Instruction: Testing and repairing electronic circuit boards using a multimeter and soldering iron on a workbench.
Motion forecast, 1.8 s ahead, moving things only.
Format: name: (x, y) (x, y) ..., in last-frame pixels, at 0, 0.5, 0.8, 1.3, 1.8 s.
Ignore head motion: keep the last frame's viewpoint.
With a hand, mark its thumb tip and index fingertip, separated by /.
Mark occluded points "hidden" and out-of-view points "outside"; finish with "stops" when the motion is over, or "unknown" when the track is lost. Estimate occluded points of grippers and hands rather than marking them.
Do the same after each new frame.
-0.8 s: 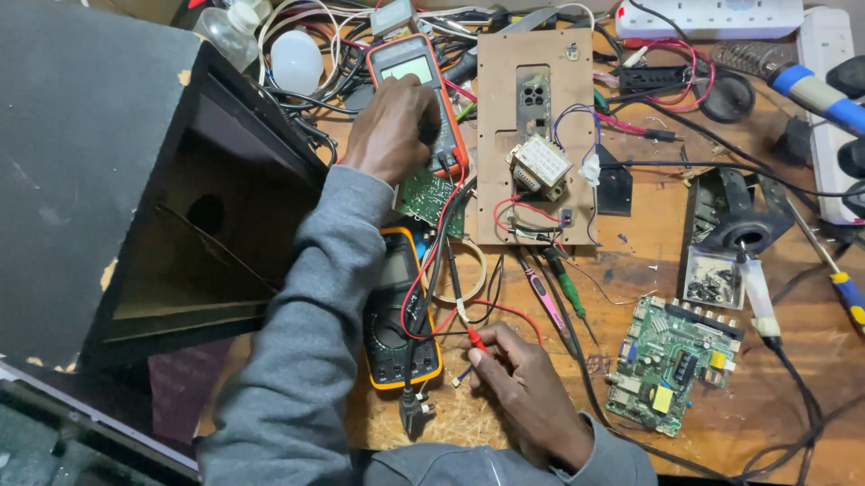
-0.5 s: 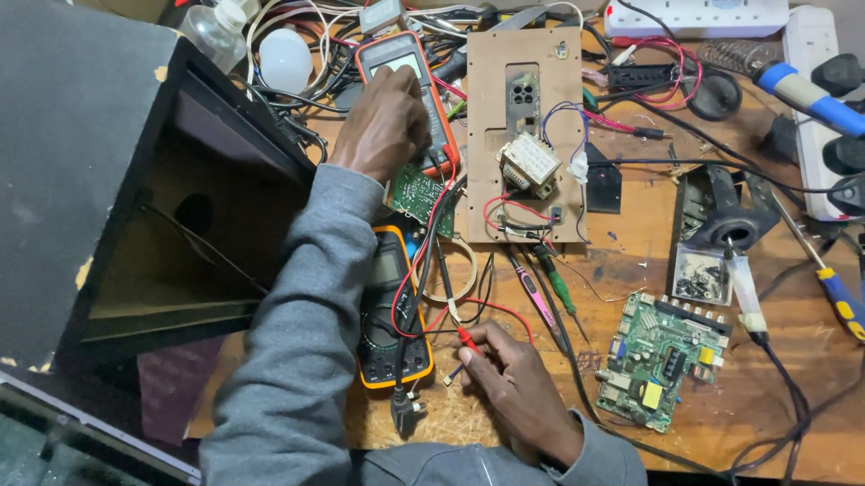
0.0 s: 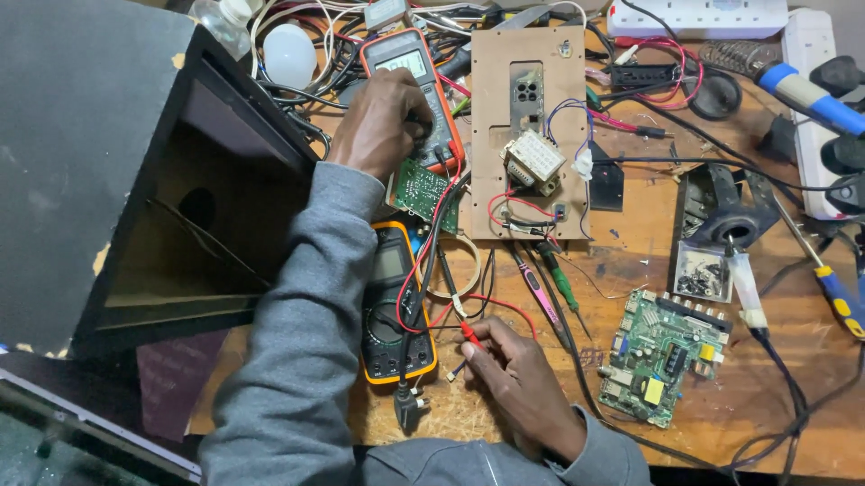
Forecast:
red multimeter test probe: (470, 333) (518, 334) (486, 324) (564, 381) (643, 220)
black multimeter test probe: (447, 274) (447, 274) (447, 274) (503, 325) (468, 316)
left hand: (412, 123)/(424, 123) (416, 140)/(433, 114) (417, 267)/(428, 257) (506, 324)/(497, 272) (476, 306)/(499, 282)
right hand: (466, 347)/(460, 351) (501, 337)/(492, 335) (481, 333)/(479, 301) (521, 382)/(513, 365) (598, 218)/(618, 215)

